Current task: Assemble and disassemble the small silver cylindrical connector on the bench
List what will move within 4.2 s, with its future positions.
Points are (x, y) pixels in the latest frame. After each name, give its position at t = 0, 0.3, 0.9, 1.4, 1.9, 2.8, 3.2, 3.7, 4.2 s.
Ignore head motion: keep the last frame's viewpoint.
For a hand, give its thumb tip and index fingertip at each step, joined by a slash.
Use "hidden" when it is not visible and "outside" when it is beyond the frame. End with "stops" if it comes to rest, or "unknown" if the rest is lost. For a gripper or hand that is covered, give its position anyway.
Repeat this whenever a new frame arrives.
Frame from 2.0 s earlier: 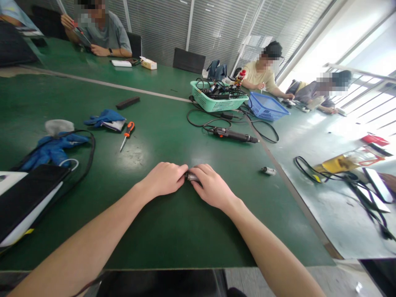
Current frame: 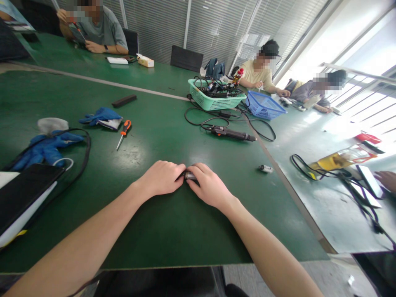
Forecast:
small silver and black cylindrical connector: (190, 176) (190, 175) (190, 175) (190, 175) (191, 174) (192, 174) (192, 174) (192, 174) (201, 167)
right hand: (190, 181)/(185, 172) (190, 180)/(185, 172) (190, 180)/(186, 172) (190, 180)/(186, 172) (191, 179)/(188, 171) (192, 179)/(190, 172) (192, 180)/(189, 172) (192, 179)/(188, 171) (207, 168)/(197, 164)

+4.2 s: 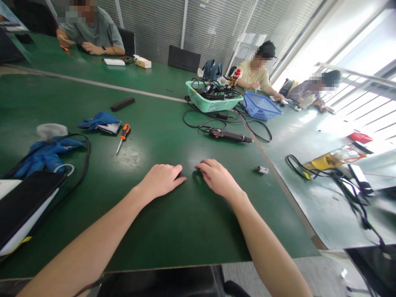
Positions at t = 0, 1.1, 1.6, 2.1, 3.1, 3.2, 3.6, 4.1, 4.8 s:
small silver and black cylindrical connector: (199, 171) (238, 155) (237, 156) (237, 157) stops
right hand: (205, 172)/(196, 167) (238, 158)/(237, 148) (237, 159)/(237, 150) (236, 159)/(236, 151) (235, 161)/(235, 153) stops

